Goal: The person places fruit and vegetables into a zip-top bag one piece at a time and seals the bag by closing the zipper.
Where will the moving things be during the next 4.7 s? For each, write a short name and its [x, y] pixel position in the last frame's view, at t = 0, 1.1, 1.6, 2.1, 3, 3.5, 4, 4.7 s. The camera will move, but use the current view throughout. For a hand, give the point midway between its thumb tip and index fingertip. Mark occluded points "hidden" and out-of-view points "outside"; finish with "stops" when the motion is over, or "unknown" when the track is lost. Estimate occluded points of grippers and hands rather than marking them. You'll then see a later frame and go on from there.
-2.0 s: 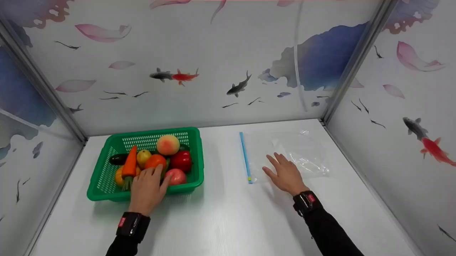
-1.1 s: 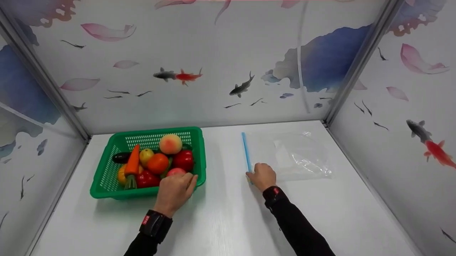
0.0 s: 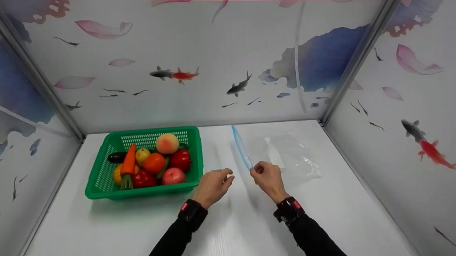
clear zip-top bag with blue zipper: [276, 155] [271, 158] [268, 158] [264, 162] [264, 160] [267, 159] [270, 158] [271, 159]
left hand: [238, 176] [243, 176] [235, 173] [232, 172] [233, 171] [223, 164] [187, 153] [161, 160]
right hand: [256, 171] [251, 151] [259, 149] [265, 145] [261, 143] [257, 146] stops

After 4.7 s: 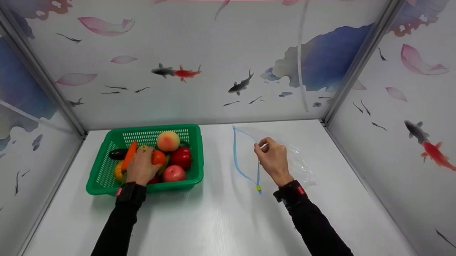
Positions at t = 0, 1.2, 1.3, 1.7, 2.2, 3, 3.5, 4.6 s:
clear zip-top bag with blue zipper: [271, 158] [271, 158] [271, 158] [272, 158] [268, 158] [265, 160] [261, 165] [257, 161]
orange persimmon: [157, 159] [155, 157] [155, 156] [170, 147] [221, 154] [242, 158] [243, 178] [261, 168]
left hand: [162, 157] [158, 158] [159, 157] [175, 144] [224, 149] [247, 157] [248, 162] [205, 162]
right hand: [260, 146] [261, 147] [261, 148] [260, 146] [256, 146] [257, 146] [257, 146] [268, 140]

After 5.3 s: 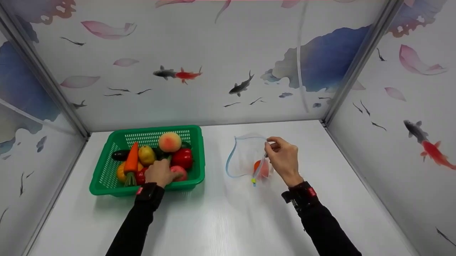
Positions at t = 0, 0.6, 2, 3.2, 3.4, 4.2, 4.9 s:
pinkish-red apple: [178, 174] [178, 173] [182, 155] [242, 165] [246, 166] [255, 173] [261, 178]
left hand: [181, 172] [183, 174] [186, 151] [248, 161] [253, 164] [260, 171] [251, 160]
right hand: [269, 143] [267, 144] [267, 145] [260, 145] [259, 145] [257, 146] [262, 139]

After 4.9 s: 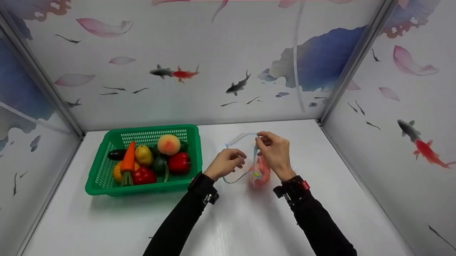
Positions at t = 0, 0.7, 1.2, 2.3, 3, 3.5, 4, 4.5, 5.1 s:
clear zip-top bag with blue zipper: [254, 162] [251, 157] [258, 148] [257, 156] [243, 163] stops
orange persimmon: [262, 166] [263, 162] [265, 161] [274, 166] [276, 165] stops
pinkish-red apple: [259, 176] [258, 171] [265, 170] [270, 182] stops
left hand: [248, 159] [227, 156] [241, 137] [234, 141] [206, 144] [190, 140] [181, 140] [180, 146] [181, 141]
right hand: [259, 138] [262, 130] [279, 116] [268, 118] [241, 138] [241, 140] stops

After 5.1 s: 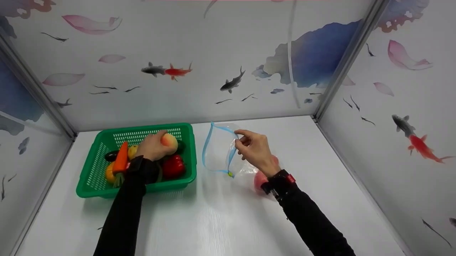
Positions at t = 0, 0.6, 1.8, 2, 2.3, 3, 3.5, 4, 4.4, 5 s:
yellow-pink peach: [167, 143] [198, 139] [229, 158] [251, 168] stops
left hand: [175, 140] [202, 133] [228, 146] [227, 146] [223, 146] [209, 147] [213, 153] [194, 153] [184, 162] [184, 169]
right hand: [239, 138] [240, 134] [246, 127] [248, 124] [249, 124] [247, 126] [244, 132] stops

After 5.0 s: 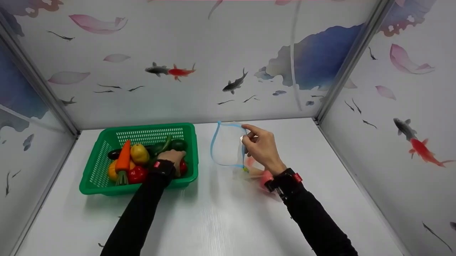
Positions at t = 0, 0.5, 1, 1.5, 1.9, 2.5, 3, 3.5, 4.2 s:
red bell pepper: [180, 167] [178, 159] [185, 139] [217, 138] [230, 146] [232, 161] [233, 165] stops
left hand: [186, 168] [188, 161] [194, 137] [223, 136] [239, 149] [242, 164] [237, 151] [214, 141] [187, 140]

